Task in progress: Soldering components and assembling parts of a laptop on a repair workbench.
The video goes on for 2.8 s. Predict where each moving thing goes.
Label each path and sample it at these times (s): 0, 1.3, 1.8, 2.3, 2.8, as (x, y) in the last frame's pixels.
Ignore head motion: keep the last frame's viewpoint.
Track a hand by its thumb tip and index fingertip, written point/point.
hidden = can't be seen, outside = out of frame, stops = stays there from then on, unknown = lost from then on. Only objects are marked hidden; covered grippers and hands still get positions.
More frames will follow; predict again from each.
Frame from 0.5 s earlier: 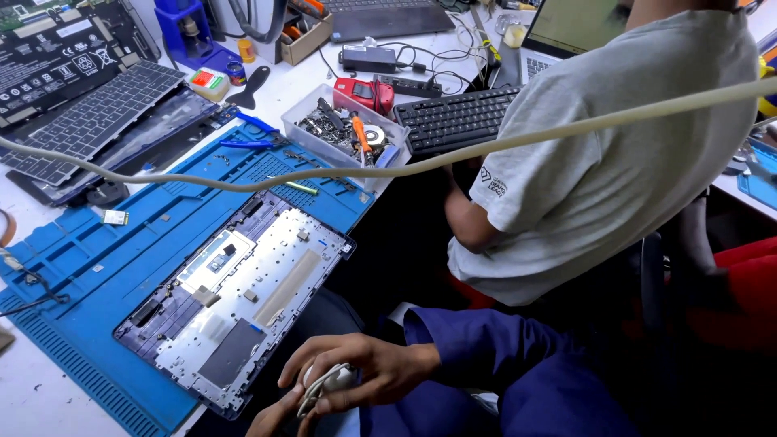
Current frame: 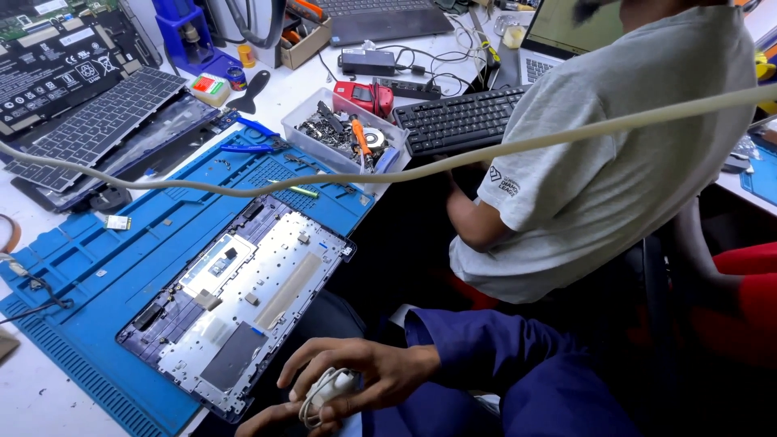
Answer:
white charger plug with coiled cable: (333, 387) (319, 399) outside (250, 429) (269, 429)
left hand: (337, 424)/(298, 397) (337, 395)/(313, 359) outside/(197, 418) outside/(254, 404) outside/(280, 402)
right hand: (328, 414)/(302, 396) (321, 416)/(280, 371) (308, 389)/(292, 386) (287, 372)/(274, 368) (282, 379)/(270, 376)

